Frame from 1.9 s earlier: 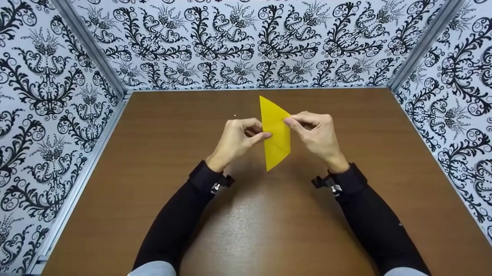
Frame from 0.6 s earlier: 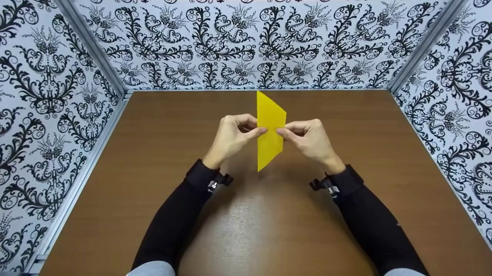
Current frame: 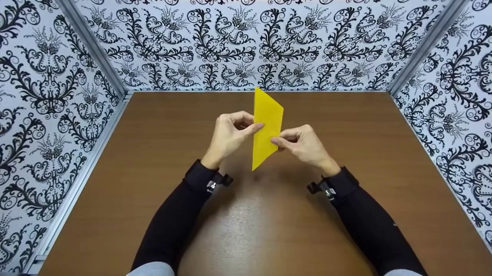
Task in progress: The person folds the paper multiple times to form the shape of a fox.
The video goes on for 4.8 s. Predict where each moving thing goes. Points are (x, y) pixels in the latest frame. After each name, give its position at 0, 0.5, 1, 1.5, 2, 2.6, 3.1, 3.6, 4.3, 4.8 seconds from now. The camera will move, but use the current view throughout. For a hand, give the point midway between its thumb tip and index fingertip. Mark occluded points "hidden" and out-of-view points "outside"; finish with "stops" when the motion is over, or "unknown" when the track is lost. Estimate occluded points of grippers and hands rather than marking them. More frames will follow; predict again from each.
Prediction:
yellow origami paper: (267, 128) (264, 125) (263, 124) (266, 132) (265, 145) (266, 143) (265, 147) (269, 150) (273, 155) (269, 153)
left hand: (263, 126) (260, 124) (260, 125) (263, 130) (265, 140) (261, 142) (248, 139) (260, 145) (269, 161) (267, 163)
right hand: (273, 145) (270, 147) (271, 143) (278, 132) (283, 124) (287, 126) (292, 135) (296, 143) stops

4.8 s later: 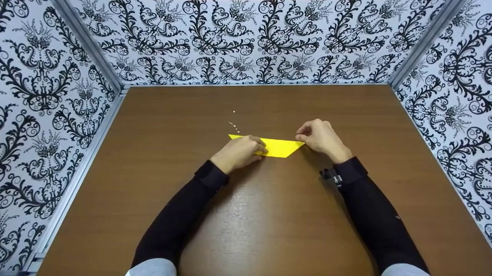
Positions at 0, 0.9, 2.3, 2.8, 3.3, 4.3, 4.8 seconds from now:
right hand: (299, 138) (297, 141) (287, 147) (280, 159) (274, 167) (272, 169) (272, 170)

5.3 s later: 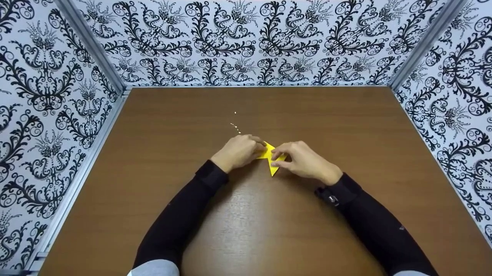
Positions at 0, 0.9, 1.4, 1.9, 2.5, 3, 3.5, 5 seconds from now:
right hand: (273, 164) (272, 148) (273, 149) (272, 147) (276, 150) (284, 156) (290, 159) (275, 156)

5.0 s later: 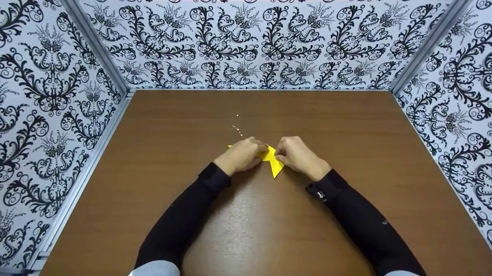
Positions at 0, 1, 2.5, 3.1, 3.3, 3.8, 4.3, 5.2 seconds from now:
left hand: (266, 158) (241, 152) (251, 149) (261, 160) (263, 162) (268, 165) (268, 170) (267, 169)

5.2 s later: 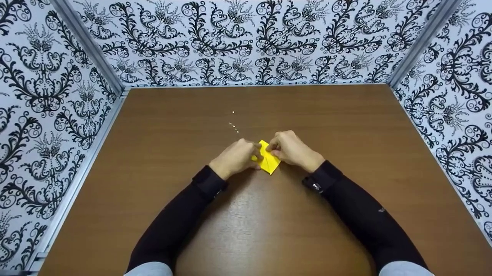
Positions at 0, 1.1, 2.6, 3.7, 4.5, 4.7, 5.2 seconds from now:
left hand: (264, 166) (261, 160) (257, 154) (246, 166) (245, 167) (250, 167) (264, 176)

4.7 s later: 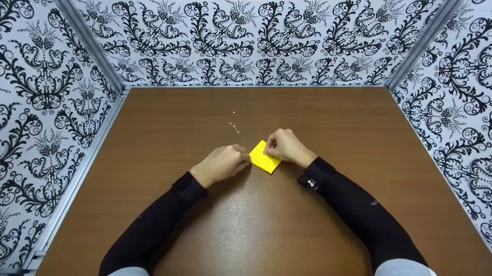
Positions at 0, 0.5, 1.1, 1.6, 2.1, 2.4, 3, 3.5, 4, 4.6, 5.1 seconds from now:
yellow origami paper: (264, 157) (265, 157) (266, 157) (267, 157) (267, 157) (266, 156) (268, 148) (269, 133) (267, 119) (260, 120) (261, 137)
left hand: (251, 167) (265, 176) (264, 178) (264, 177) (264, 177) (265, 178) (263, 169) (256, 149) (248, 135) (242, 129) (239, 128)
right hand: (267, 153) (267, 153) (268, 152) (265, 144) (264, 143) (264, 143) (268, 133) (272, 116) (274, 107) (270, 123) (267, 144)

